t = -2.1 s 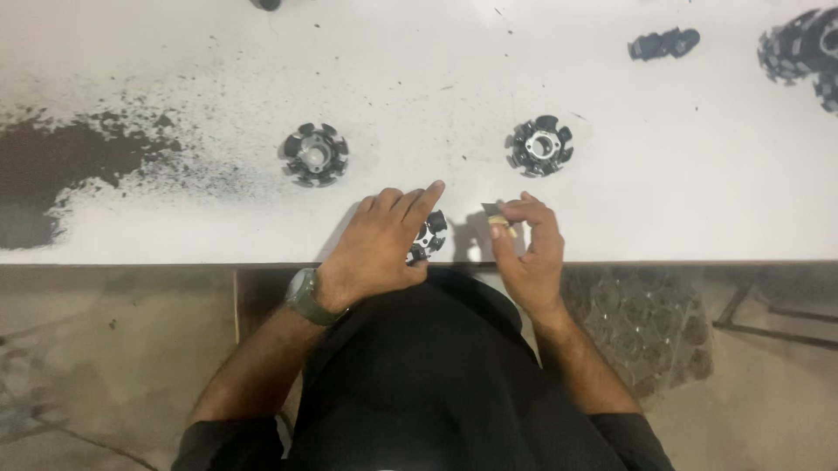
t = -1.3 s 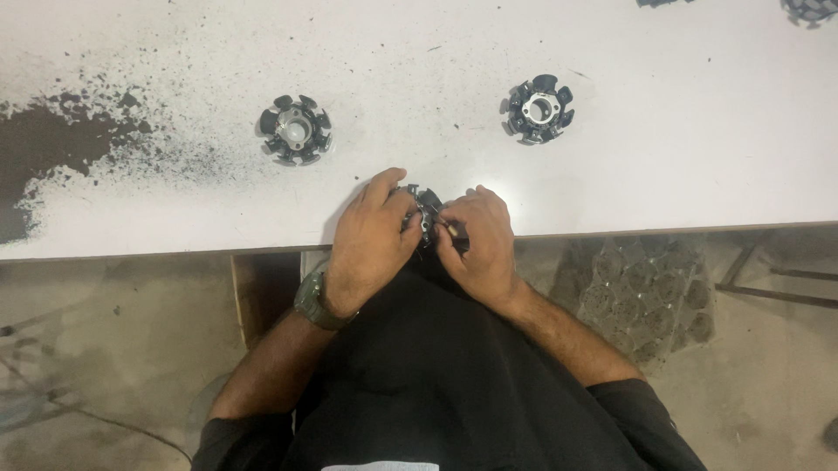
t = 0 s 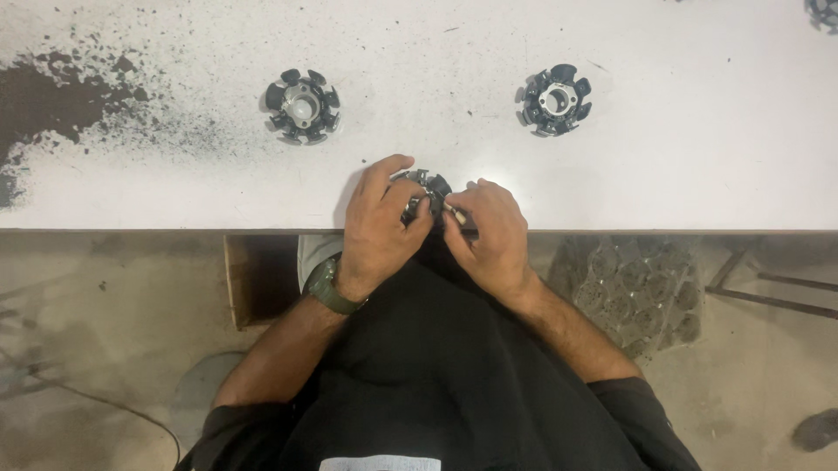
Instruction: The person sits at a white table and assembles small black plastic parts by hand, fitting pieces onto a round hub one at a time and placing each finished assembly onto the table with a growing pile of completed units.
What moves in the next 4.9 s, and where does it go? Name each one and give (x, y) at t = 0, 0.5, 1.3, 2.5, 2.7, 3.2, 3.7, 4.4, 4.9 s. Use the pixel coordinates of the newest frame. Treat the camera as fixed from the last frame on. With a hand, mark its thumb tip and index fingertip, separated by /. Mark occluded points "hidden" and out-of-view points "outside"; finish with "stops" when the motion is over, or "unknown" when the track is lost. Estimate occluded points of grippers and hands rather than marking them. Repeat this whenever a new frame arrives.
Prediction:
small blade with taped handle: (457, 213) (455, 215) (459, 218) hidden hidden (448, 212) (458, 200) (455, 192) (442, 203)
left hand: (424, 203)/(419, 191) (420, 203)/(418, 193) (424, 203)/(418, 198) (414, 201)/(414, 197) (413, 201)/(413, 196) (409, 199)/(398, 197) (424, 200)/(409, 181) (407, 179)/(409, 168) (405, 187)/(409, 172)
right hand: (447, 215)/(453, 199) (446, 215)/(450, 202) (446, 217)/(453, 204) (441, 212)/(438, 201) (439, 211)/(434, 200) (444, 211)/(445, 199) (449, 195)/(455, 188) (446, 190)/(453, 181) (436, 208)/(442, 196)

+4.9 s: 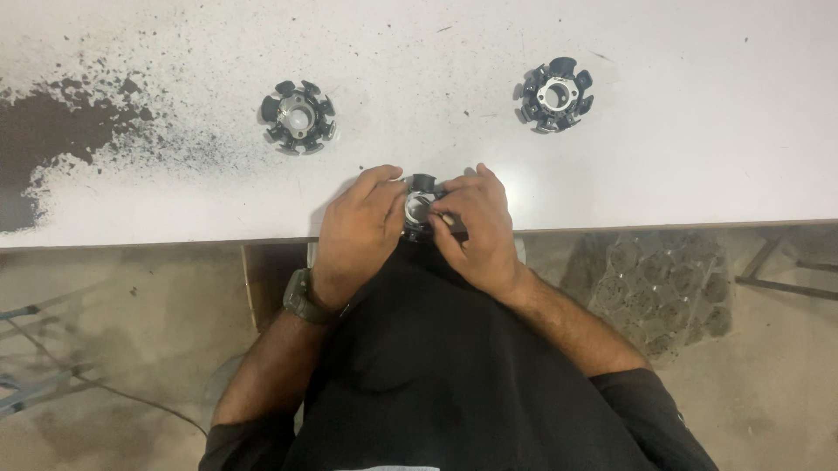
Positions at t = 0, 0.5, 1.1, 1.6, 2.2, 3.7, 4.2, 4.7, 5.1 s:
small blade with taped handle: (439, 213) (441, 214) (442, 222) (441, 217) hidden (439, 191) (440, 194) (435, 195) (433, 194)
round black stator with metal hub: (419, 207) (420, 207) (424, 206) (423, 206) (421, 206) (538, 140) stops
round black stator with metal hub: (297, 116) (297, 116) (297, 116) (297, 116) (297, 116) (399, 186) stops
left hand: (401, 199)/(404, 184) (399, 206)/(396, 197) (406, 199)/(403, 185) (405, 200)/(402, 188) (402, 209)/(400, 201) (369, 205)/(359, 204) (409, 188)/(402, 167) (398, 184)/(394, 173) (409, 180)/(402, 175)
right hand: (433, 218)/(438, 206) (434, 214)/(434, 205) (436, 222)/(438, 211) (432, 216)/(435, 205) (427, 216)/(426, 207) (429, 187)/(429, 176) (433, 196)/(436, 179) (428, 196)/(429, 178) (427, 193)/(427, 179)

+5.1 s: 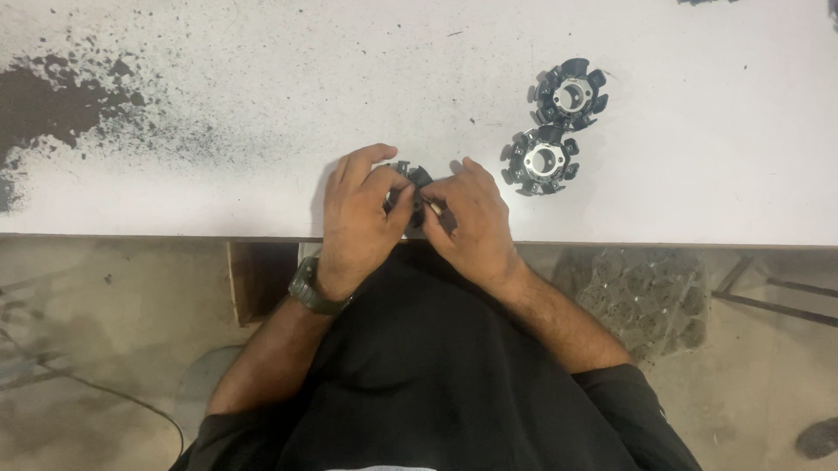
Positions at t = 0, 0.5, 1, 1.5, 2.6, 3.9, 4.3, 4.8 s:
small blade with taped handle: (433, 207) (433, 205) (437, 199) (441, 192) (436, 197) (469, 200) (710, 177) (701, 192)
round black stator with metal hub: (541, 160) (541, 160) (541, 160) (541, 160) (541, 160) (541, 160) (541, 160) (575, 108)
round black stator with metal hub: (405, 196) (403, 190) (399, 191) (396, 198) (407, 205) (412, 204) (483, 174) (577, 99)
round black stator with metal hub: (570, 94) (570, 94) (570, 94) (570, 94) (570, 94) (570, 94) (570, 94) (583, 114)
left hand: (410, 191)/(403, 186) (401, 192)/(394, 190) (398, 192)/(391, 188) (396, 198)/(383, 184) (395, 186)/(395, 173) (377, 181)/(348, 153) (518, 215)/(514, 142) (602, 152)/(635, 67)
right hand: (427, 205)/(429, 192) (429, 204)/(427, 192) (423, 201)/(417, 189) (434, 194)/(437, 185) (431, 201)/(435, 186) (462, 200)/(470, 195) (704, 188)/(731, 183) (689, 204)/(717, 201)

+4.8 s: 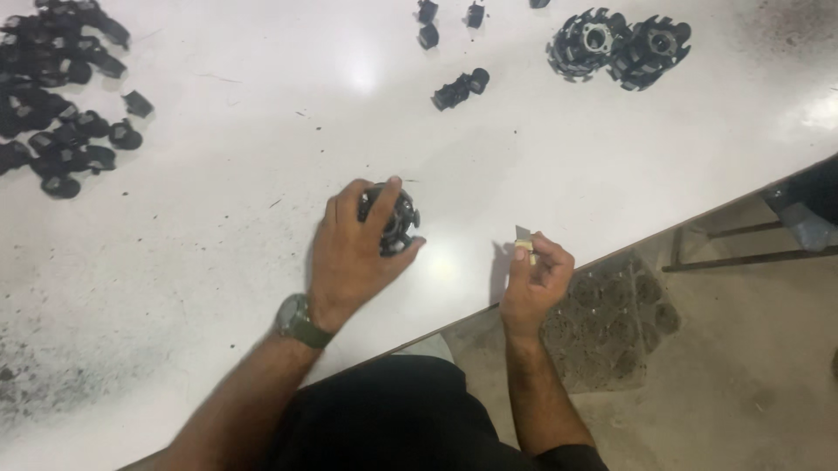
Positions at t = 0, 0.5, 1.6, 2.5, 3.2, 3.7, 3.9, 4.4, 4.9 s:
small blade with taped handle: (524, 241) (536, 226) (0, 51) (248, 207) (301, 313) (292, 341) (295, 345) (308, 378) (309, 387)
round black stator with metal hub: (390, 220) (581, 86) (581, 86) (581, 86) (581, 86) hidden hidden hidden hidden
round black stator with metal hub: (385, 215) (594, 78) (594, 78) (594, 78) (594, 78) hidden hidden hidden hidden
round black stator with metal hub: (394, 225) (566, 94) (566, 94) (566, 94) (566, 94) hidden hidden hidden hidden
bunch of small black coils: hidden (58, 141) (7, 119) (213, 274) stops
small black coil bobbin: hidden hidden hidden hidden (262, 366) (281, 371) (284, 373) (278, 370) (278, 369)
left hand: (416, 252)/(397, 188) (516, 151)/(514, 72) outside (168, 300)/(135, 262) (274, 379)/(255, 354) (266, 395)/(264, 372) (272, 393)/(267, 380) (280, 389)/(263, 381) (270, 392)/(264, 388)
right hand: (521, 253)/(539, 243) (528, 234)/(548, 221) outside (253, 210)/(257, 205) (305, 371)/(288, 339) (296, 383)/(287, 357) (296, 386)/(290, 356) (308, 383)/(302, 371) (305, 383)/(295, 381)

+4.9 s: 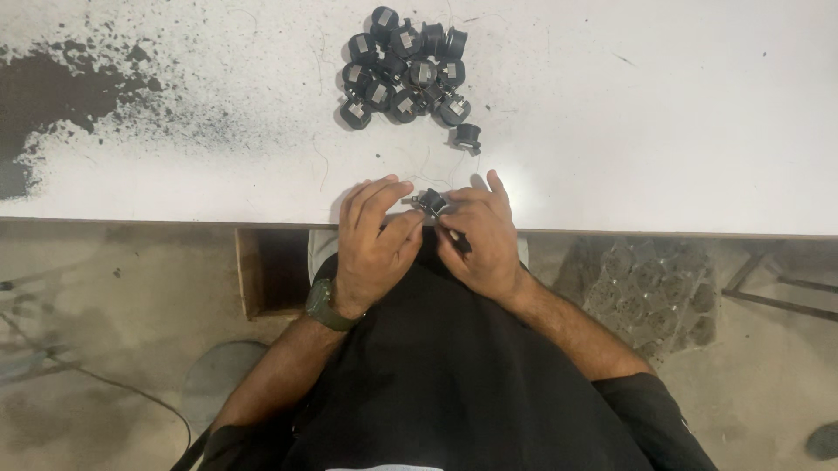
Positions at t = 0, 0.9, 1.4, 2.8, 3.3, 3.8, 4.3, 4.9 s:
small blade with taped handle: (452, 233) (445, 231) hidden (452, 190) (456, 191) (458, 191) (458, 194) (463, 242)
small black coil bobbin: (431, 203) (429, 201) (426, 203) (446, 213) (445, 214) (442, 212) (444, 216) (451, 213)
left hand: (415, 221)/(417, 214) (418, 218)/(418, 211) (415, 220)/(416, 213) (413, 220)/(411, 220) (413, 213)/(412, 209) (418, 225)/(419, 214) (419, 218)/(418, 212) (432, 221)/(427, 216)
right hand: (443, 229)/(447, 221) (441, 231)/(448, 233) (436, 230)/(437, 230) (431, 232)/(445, 204) (436, 232)/(449, 206) (439, 230)/(453, 206) (442, 237)/(452, 208) (458, 242)/(464, 229)

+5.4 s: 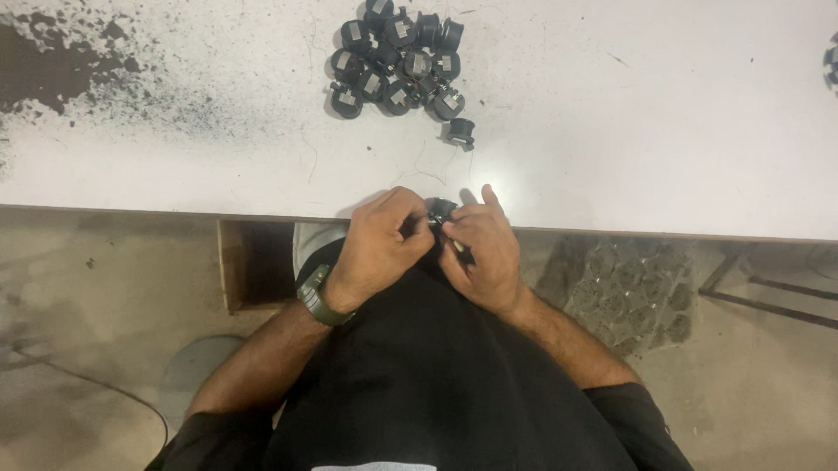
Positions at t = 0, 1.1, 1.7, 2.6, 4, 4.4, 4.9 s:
small blade with taped handle: (454, 241) (438, 171) (426, 173) (429, 176) (430, 231) stops
small black coil bobbin: (440, 212) (706, 72) stops
small black coil bobbin: (460, 131) (415, 197) (405, 197) stops
left hand: (424, 220)/(418, 216) (409, 216)/(415, 173) (401, 224)/(388, 211) (397, 219)/(393, 211) stops
right hand: (447, 238)/(450, 230) (418, 225)/(424, 182) (404, 214)/(422, 186) (406, 219)/(415, 187) (422, 228)/(420, 219) stops

